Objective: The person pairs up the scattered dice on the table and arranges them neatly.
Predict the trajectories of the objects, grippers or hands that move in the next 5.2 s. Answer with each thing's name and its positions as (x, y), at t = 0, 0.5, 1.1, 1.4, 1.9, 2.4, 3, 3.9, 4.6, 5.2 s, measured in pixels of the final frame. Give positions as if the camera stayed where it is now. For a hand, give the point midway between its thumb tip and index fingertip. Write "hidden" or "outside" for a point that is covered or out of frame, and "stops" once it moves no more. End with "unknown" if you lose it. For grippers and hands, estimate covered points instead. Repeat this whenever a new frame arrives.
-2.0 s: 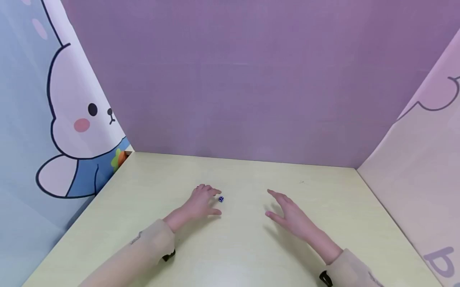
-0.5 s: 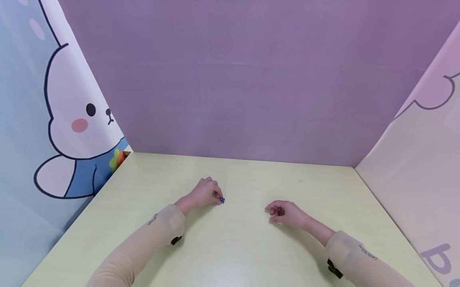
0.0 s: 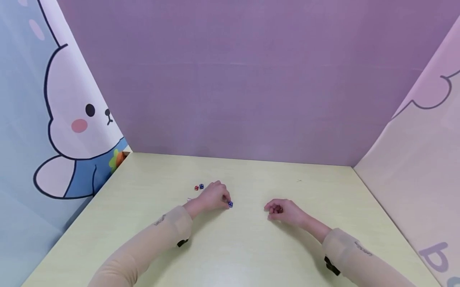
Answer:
blue die: (231, 204) (243, 208) (257, 207) (261, 207) stops
blue die: (201, 187) (201, 187) (201, 187) (201, 187) (201, 187) (201, 187) (202, 186) (203, 186) (208, 182) (221, 182)
left hand: (229, 206) (241, 211) (255, 210) (259, 210) (261, 210) (253, 204) (225, 185) (199, 188) (206, 184) (219, 185)

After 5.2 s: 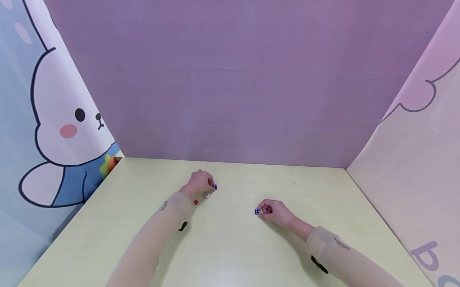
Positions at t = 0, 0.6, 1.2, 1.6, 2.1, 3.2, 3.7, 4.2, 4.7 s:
blue die: (215, 187) (223, 193) (232, 203) (242, 210) (250, 212) stops
left hand: (212, 189) (221, 196) (229, 206) (239, 213) (247, 214) (237, 207) (210, 197) (205, 198) (209, 202)

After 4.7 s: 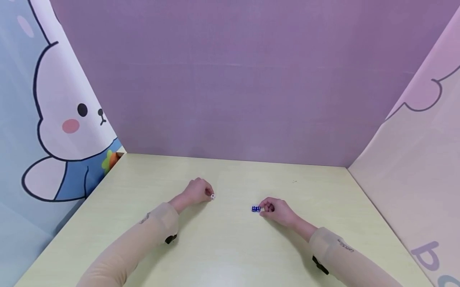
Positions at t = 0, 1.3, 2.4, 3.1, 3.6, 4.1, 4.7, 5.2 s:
white die: (213, 196) (245, 224) (258, 217) stops
left hand: (211, 199) (243, 227) (256, 220) (250, 217) (229, 209) (198, 200) (181, 204) (185, 207)
right hand: (259, 212) (260, 211) (260, 220) stops

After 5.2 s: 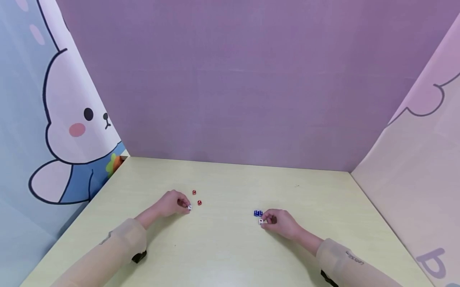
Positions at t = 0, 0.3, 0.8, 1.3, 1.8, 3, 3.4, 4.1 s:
white die: (190, 207) (194, 212) (203, 211) (214, 211) (226, 215) (254, 220) stops
left hand: (188, 210) (192, 214) (201, 215) (212, 215) (224, 218) (252, 224) (254, 223) (243, 217)

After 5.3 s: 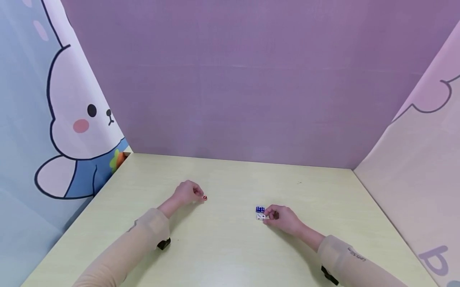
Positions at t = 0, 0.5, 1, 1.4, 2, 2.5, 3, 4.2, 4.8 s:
red die: (205, 198) (209, 197) (217, 201) (225, 206) (237, 216) (250, 228) (262, 230) stops
left hand: (202, 199) (206, 200) (215, 204) (223, 208) (236, 220) (249, 230) (261, 232) (255, 225) (241, 213)
right hand: (263, 220) (264, 220) (263, 220) (263, 220) (263, 220) (267, 221) (265, 230) stops

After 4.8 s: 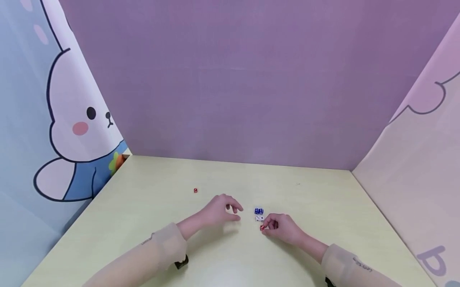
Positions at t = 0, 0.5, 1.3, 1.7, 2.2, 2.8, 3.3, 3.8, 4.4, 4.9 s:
red die: (195, 191) (195, 191) (195, 191) (197, 191) (204, 195) (213, 201) (218, 210) (227, 219) (243, 226) (254, 227)
left hand: (239, 215) (209, 192) (193, 192) (195, 192) (202, 197) (211, 204) (217, 212) (226, 223) (242, 229) (253, 231)

